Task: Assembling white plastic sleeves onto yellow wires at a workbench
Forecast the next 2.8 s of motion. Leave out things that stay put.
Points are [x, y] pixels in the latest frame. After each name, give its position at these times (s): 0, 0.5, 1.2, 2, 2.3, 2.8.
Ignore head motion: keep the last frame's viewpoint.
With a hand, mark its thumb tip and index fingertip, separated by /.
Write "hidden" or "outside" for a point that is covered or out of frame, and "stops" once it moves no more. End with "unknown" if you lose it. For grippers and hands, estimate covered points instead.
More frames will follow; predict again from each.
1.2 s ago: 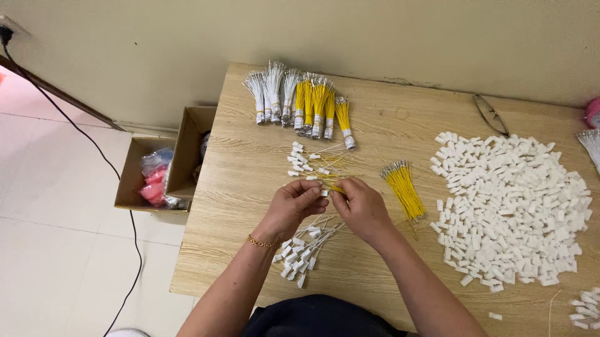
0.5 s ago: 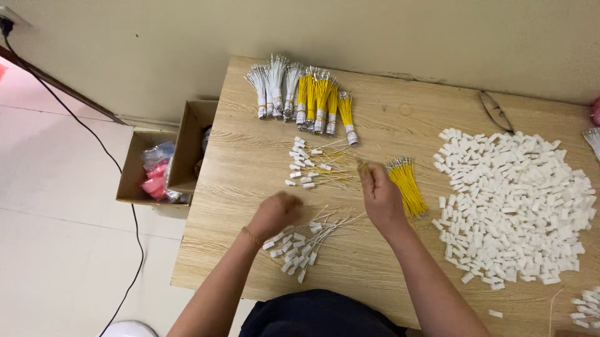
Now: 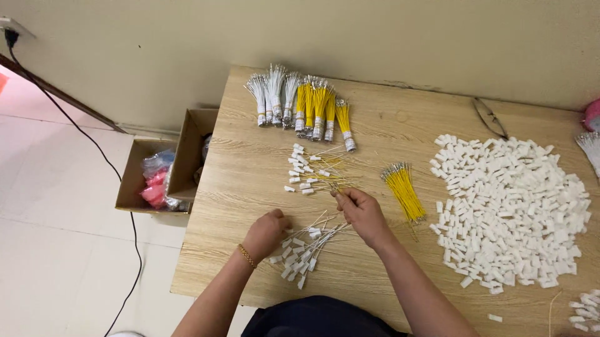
small bunch of yellow wires: [337, 193] [340, 193] [341, 193] [343, 189] [351, 188] [344, 190]
white plastic sleeve with wire: hidden [307, 196] [323, 194] stops
left hand: [286, 235]/[288, 230] [312, 203]/[317, 196] [323, 192]/[323, 189] [324, 191]/[325, 188] [319, 190]/[320, 182] [317, 191]/[318, 181]

